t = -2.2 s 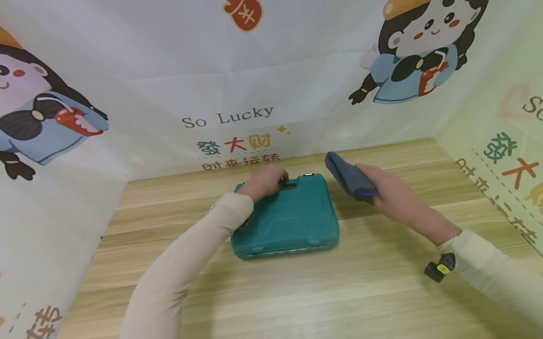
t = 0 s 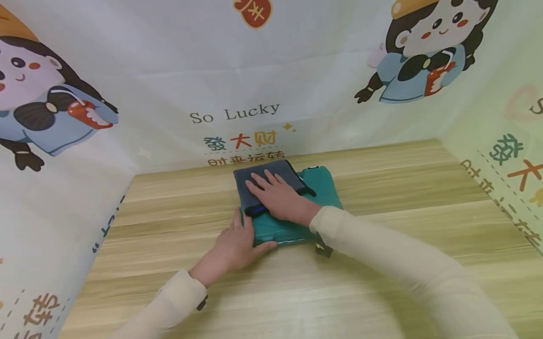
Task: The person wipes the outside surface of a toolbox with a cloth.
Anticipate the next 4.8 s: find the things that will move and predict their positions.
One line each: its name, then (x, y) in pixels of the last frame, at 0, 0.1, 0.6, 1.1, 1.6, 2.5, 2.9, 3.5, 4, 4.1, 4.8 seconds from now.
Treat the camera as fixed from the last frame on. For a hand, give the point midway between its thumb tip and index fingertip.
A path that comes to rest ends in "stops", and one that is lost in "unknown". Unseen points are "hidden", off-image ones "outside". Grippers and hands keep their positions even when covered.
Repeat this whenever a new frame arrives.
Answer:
dark blue folded cloth: (269, 186) (269, 186) (272, 185) (278, 183) (292, 180) (311, 175) (318, 172) (319, 172) (326, 172) (328, 173) (330, 174)
right hand: (248, 190) (249, 190) (253, 188) (261, 185) (276, 181) (297, 175) (308, 171) (311, 172) (316, 174) stops

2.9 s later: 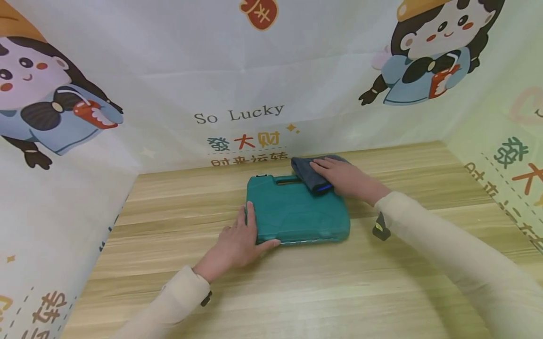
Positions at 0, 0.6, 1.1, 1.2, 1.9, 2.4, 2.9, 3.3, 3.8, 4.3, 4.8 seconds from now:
dark blue folded cloth: (321, 173) (323, 173) (329, 173) (331, 175) (333, 175) (332, 176) (314, 186) (291, 186) (276, 188) (271, 194) (270, 200)
right hand: (312, 173) (314, 173) (319, 175) (321, 176) (318, 178) (315, 180) (291, 191) (270, 192) (260, 198) (256, 207) (263, 210)

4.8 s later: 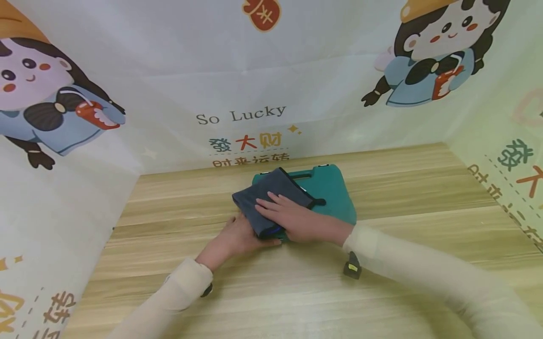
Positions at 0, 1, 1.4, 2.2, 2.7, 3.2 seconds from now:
dark blue folded cloth: (271, 202) (292, 208) (301, 208) (326, 201) (341, 195) (346, 202)
right hand: (265, 211) (297, 211) (303, 211) (323, 206) (334, 204) (338, 209)

